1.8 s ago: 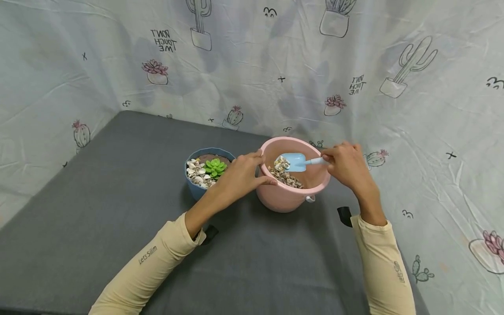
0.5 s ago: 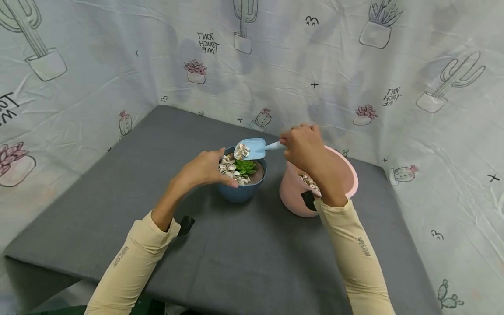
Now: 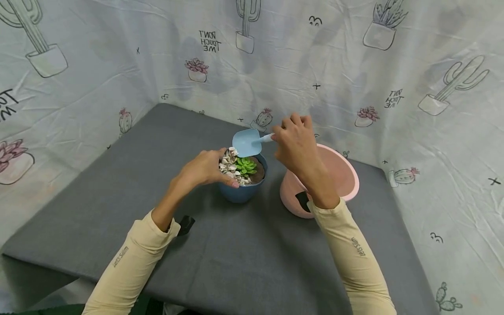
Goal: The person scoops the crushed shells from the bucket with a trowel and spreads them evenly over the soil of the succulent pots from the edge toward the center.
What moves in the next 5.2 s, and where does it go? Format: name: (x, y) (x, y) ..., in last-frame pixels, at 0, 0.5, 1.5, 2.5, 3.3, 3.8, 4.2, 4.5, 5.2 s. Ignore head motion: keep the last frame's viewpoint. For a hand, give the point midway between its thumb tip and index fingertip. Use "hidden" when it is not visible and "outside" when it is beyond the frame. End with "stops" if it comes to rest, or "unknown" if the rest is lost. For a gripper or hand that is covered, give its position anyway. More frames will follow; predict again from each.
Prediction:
light blue plastic trowel: (255, 142) (254, 139) (334, 166) (323, 183) (320, 174) (335, 169) (337, 165) (316, 157) (259, 152)
left hand: (229, 165) (229, 164) (249, 162) (306, 173) (306, 174) (304, 173) (300, 172) (278, 162) (231, 162)
right hand: (272, 136) (274, 130) (358, 161) (338, 182) (341, 170) (358, 166) (362, 163) (339, 155) (277, 149)

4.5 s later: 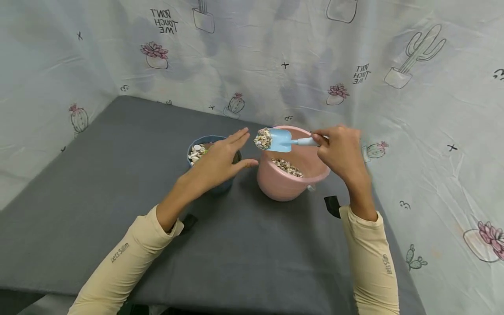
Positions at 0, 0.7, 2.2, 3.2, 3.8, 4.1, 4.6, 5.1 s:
light blue plastic trowel: (287, 141) (229, 141) (233, 137) (301, 136) (297, 160) (294, 164) (289, 166) (294, 154)
left hand: (249, 149) (200, 154) (201, 152) (204, 151) (260, 152) (272, 163) stops
right hand: (310, 137) (247, 136) (255, 136) (327, 131) (312, 152) (306, 159) (305, 163) (313, 149)

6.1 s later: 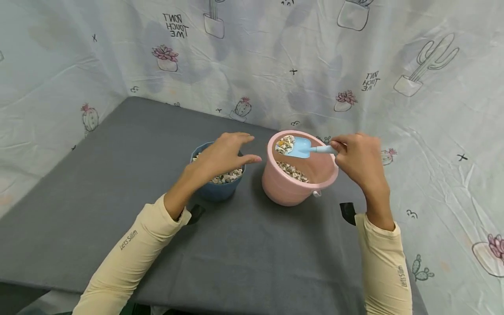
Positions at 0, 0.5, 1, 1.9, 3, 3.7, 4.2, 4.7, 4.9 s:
light blue plastic trowel: (306, 148) (247, 146) (230, 150) (229, 149) (257, 140) (310, 166) (295, 172) (303, 162) (308, 160)
left hand: (255, 149) (204, 159) (203, 164) (203, 163) (203, 164) (282, 161) stops
right hand: (330, 143) (269, 139) (246, 145) (256, 142) (284, 136) (324, 159) (309, 168) (325, 164) (329, 160)

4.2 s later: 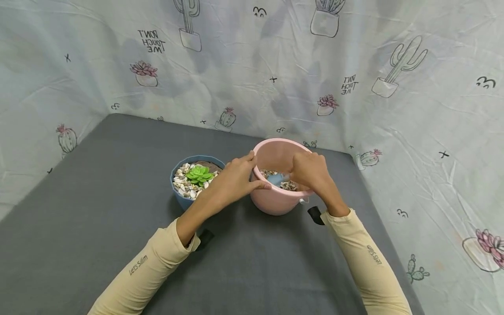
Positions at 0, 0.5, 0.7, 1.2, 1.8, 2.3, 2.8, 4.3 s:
light blue plastic trowel: (280, 179) (287, 168) (291, 166) (280, 158) (219, 165) (208, 161) (214, 159) (278, 179)
left hand: (263, 171) (262, 171) (261, 171) (228, 161) (186, 178) unknown
right hand: (293, 174) (308, 169) (312, 165) (302, 156) (243, 160) (230, 146) (242, 144) (295, 177)

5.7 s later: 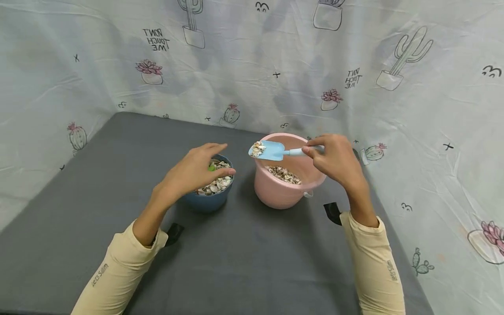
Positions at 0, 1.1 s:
light blue plastic trowel: (280, 151) (222, 159)
left hand: (228, 160) (193, 175)
right hand: (303, 149) (247, 150)

